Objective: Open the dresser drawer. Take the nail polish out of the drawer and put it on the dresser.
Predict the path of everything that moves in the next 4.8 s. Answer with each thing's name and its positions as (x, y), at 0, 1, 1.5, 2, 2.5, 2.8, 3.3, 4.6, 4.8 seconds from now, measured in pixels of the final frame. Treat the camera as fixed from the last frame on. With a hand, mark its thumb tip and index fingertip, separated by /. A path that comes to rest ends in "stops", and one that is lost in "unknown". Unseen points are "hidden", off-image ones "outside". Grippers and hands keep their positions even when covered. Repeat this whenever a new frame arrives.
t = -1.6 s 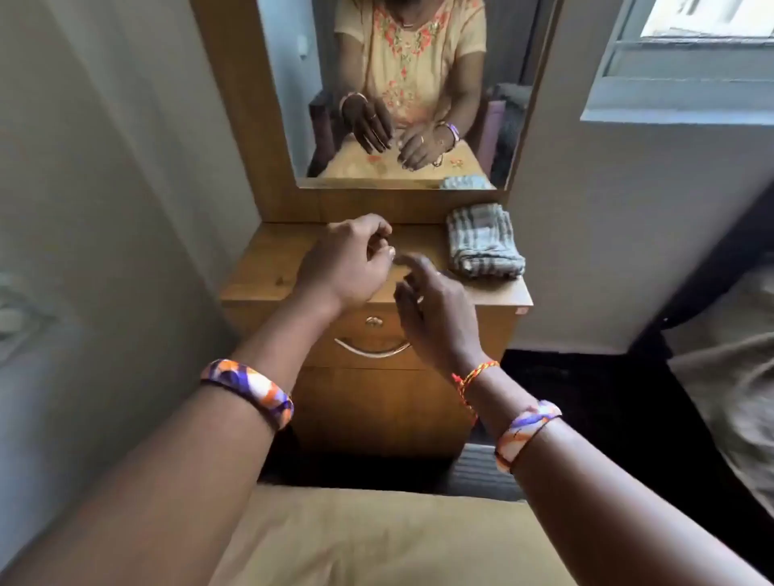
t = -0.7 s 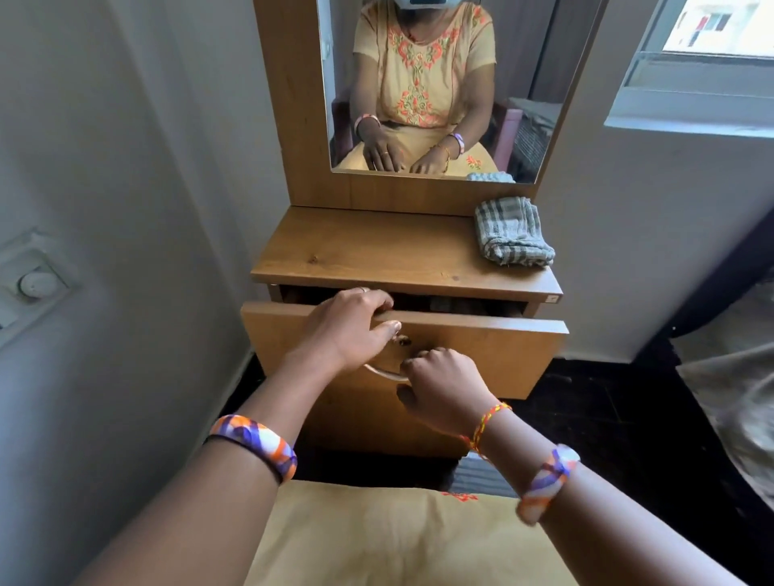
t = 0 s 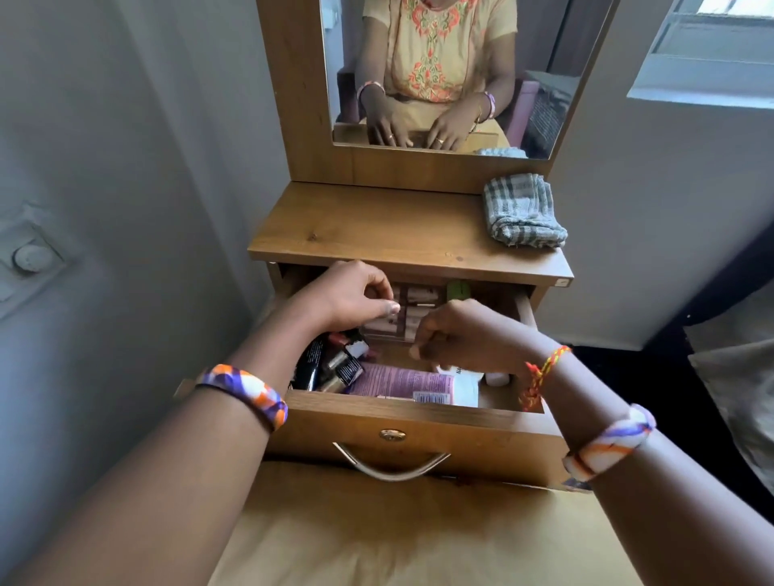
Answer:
beige nail polish with black cap: hidden (319, 289) (319, 289) (319, 289) (319, 289) hidden hidden (299, 280) (314, 293)
left hand: (398, 304)/(394, 300) (334, 333)/(329, 319) (352, 385)/(340, 365) (358, 411)/(343, 384) (353, 352)/(344, 341) (316, 288)/(313, 285) (330, 291)/(327, 278) (320, 279)/(303, 256) (329, 277)/(303, 262)
right hand: (411, 349)/(418, 355) (399, 406)/(406, 415) (405, 437)/(412, 439) (359, 348)/(368, 354) (346, 350)/(330, 325) (336, 357)/(326, 330) (332, 357)/(328, 332) (335, 332)/(329, 293) (333, 326)/(331, 290)

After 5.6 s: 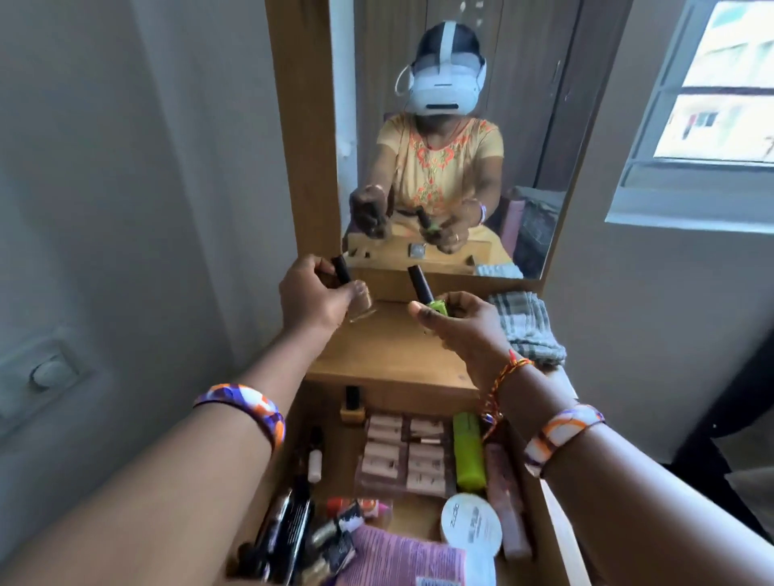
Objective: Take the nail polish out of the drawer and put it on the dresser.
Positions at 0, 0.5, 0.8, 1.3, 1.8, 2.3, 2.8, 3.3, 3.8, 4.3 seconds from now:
lime green nail polish: (431, 301) (388, 285) (384, 286) stops
mustard yellow nail polish: (352, 408) (352, 408) (352, 408) (352, 408) (352, 408) (352, 408) (352, 408) (350, 407) (365, 426) (393, 440)
nail polish with silver cap: (337, 526) (337, 526) (337, 526) (337, 526) (337, 526) (337, 526) (337, 526) (337, 526) (335, 524) (338, 508)
left hand: (364, 279)/(337, 268) (371, 277)/(363, 267) (366, 283)/(359, 270) (351, 297)/(349, 279) (351, 297)/(343, 272) (343, 362)/(353, 353) (315, 435)/(320, 424) (361, 514)/(345, 496) (348, 512)/(341, 494) (355, 509)/(352, 484)
right hand: (405, 308)/(430, 309) (383, 299)/(391, 290) (384, 297)/(389, 285) (382, 301)/(392, 290) (384, 313)/(399, 300) (371, 381)/(364, 365) (350, 414)/(361, 410) (344, 405)/(353, 406) (363, 410)/(374, 430) (383, 419)/(386, 432)

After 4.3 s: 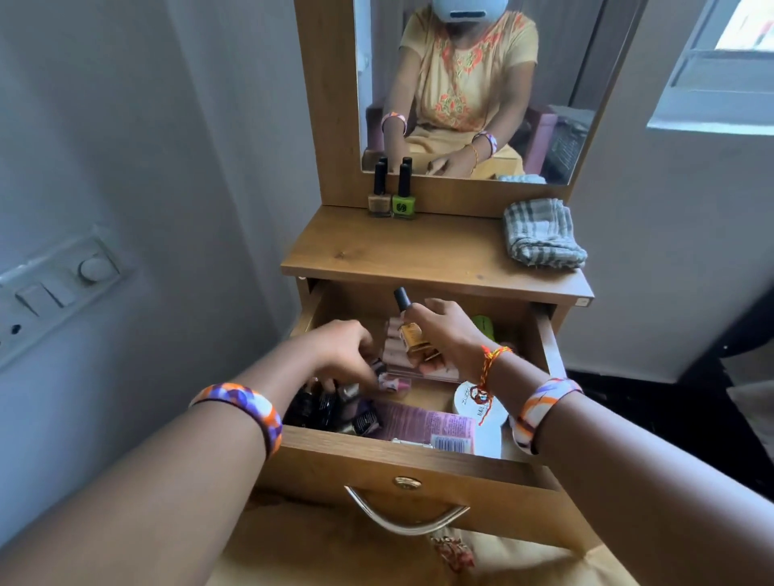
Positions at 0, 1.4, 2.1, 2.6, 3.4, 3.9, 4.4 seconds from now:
mustard yellow nail polish: (412, 330) (406, 214) (410, 212) stops
nail polish with silver cap: (363, 382) (378, 200) (367, 187) (379, 200) (374, 208) (384, 203) (383, 203)
left hand: (378, 387)/(374, 368) (378, 197)/(370, 187) (380, 200)/(377, 199) (381, 205)/(368, 195) (383, 196)/(367, 172) (388, 197)/(376, 176) (390, 204)/(368, 181)
right hand: (403, 313)/(406, 322) (401, 224)/(410, 209) (411, 221)/(416, 201) (410, 221)/(417, 204) (412, 220)/(425, 207) (415, 218)/(420, 213) (409, 217)/(420, 212)

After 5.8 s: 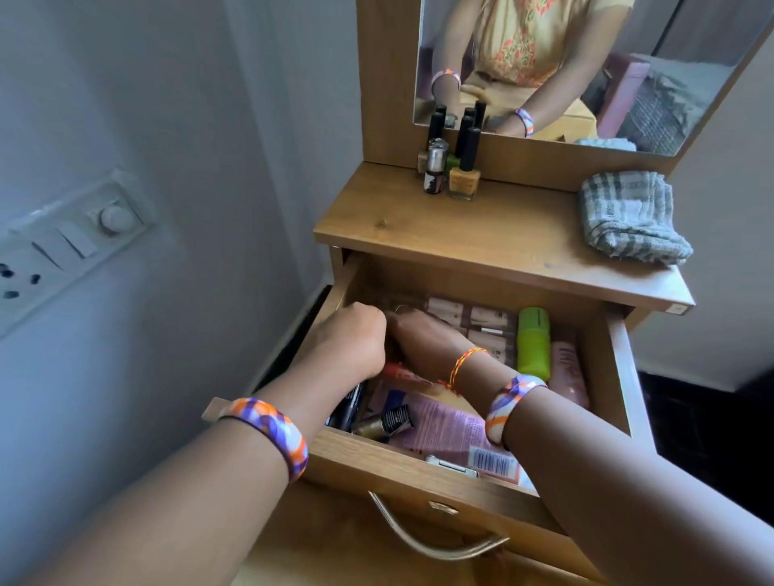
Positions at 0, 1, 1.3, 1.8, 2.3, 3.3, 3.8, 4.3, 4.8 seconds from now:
dark nail polish with white cap: hidden (426, 237) (484, 184) (477, 177) stops
small brown nail polish with black cap: hidden (400, 239) (432, 194) (442, 169) (441, 169) (441, 174) (441, 174) (441, 174) hidden
bronze nail polish with patterned cap: (327, 388) (327, 388) (327, 388) (327, 388) (327, 388) (332, 376) (335, 370) (401, 204) (438, 189)
black cosmetic tube: (350, 407) (350, 407) (350, 407) (350, 407) (350, 407) (350, 407) (355, 412) (452, 216) (472, 189)
left hand: (362, 344)/(363, 329) (409, 216)/(407, 219) (439, 177)/(435, 167) (448, 172)/(439, 147) (447, 179)/(433, 159) (338, 387)/(349, 366) (348, 367)/(356, 354) (410, 223)/(415, 203) (439, 198)/(433, 164)
right hand: (378, 349)/(372, 319) (421, 254)/(429, 243) (475, 201)/(476, 191) (462, 199)/(484, 187) (461, 196)/(492, 187) (377, 385)/(352, 376) (382, 391)/(359, 383) (447, 243)/(446, 234) (466, 206)/(478, 200)

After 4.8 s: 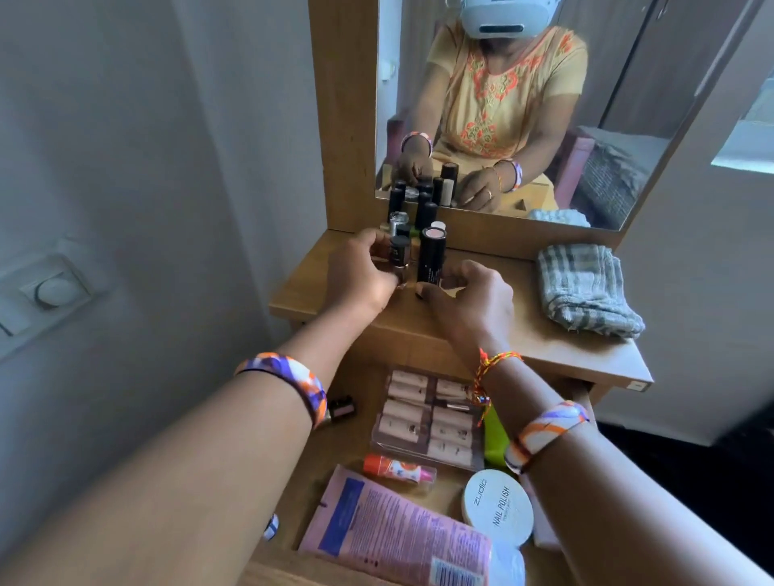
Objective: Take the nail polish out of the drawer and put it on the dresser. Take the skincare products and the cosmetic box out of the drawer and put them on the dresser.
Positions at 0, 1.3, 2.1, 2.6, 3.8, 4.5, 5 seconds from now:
gold nail polish with striped cap: (339, 408) (348, 438) (435, 283) (422, 279) stops
black nail polish bottle with white label: (271, 527) hidden (380, 281) (400, 268) stops
red and pink lip balm: (399, 470) (399, 470) (399, 470) (399, 470) (403, 310) (378, 253) (378, 255)
left hand: (399, 270)/(392, 237) (299, 473)/(303, 441) (389, 287)/(393, 266) (402, 270)/(392, 257) (408, 321)/(413, 306) (367, 269)/(349, 237) (489, 428)/(493, 414)
right hand: (425, 279)/(437, 272) (325, 452)/(320, 432) (428, 292)/(433, 272) (415, 290)/(438, 275) (421, 360)/(440, 329) (456, 396)/(456, 387) (482, 438)/(494, 412)

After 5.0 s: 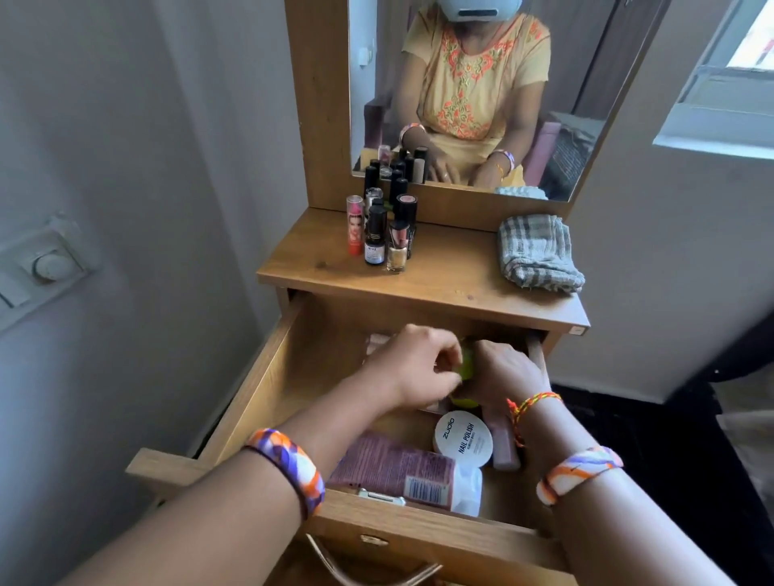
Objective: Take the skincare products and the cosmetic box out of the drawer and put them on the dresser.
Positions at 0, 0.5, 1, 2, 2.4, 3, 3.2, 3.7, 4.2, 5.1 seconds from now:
lime green bottle: (464, 369) (461, 360) (466, 345) (447, 206) stops
round white nail polish remover jar: (463, 439) (463, 439) (463, 439) (463, 439) (463, 439) (463, 439) (460, 441) (441, 422) (455, 272) (472, 251)
pink bottle with pale cap: (502, 439) (502, 439) (502, 439) (502, 439) (502, 439) (502, 439) (509, 451) (495, 415) (533, 243) (495, 193)
left hand: (454, 371)/(458, 360) (422, 377)/(427, 360) (454, 384)/(456, 348) (425, 335)/(431, 291) (424, 339)/(433, 294) (461, 420)/(459, 397) (460, 452)/(456, 411) (433, 437)/(443, 395) (457, 273)/(442, 257) (467, 262)/(458, 246)
right hand: (451, 384)/(462, 363) (449, 368)/(471, 349) (450, 318)/(472, 298) (434, 229)/(455, 219) (440, 245)/(453, 229) (502, 408)/(483, 393) (501, 412)/(477, 391) (487, 360)/(464, 361) (500, 249)/(510, 262) (481, 210)/(491, 208)

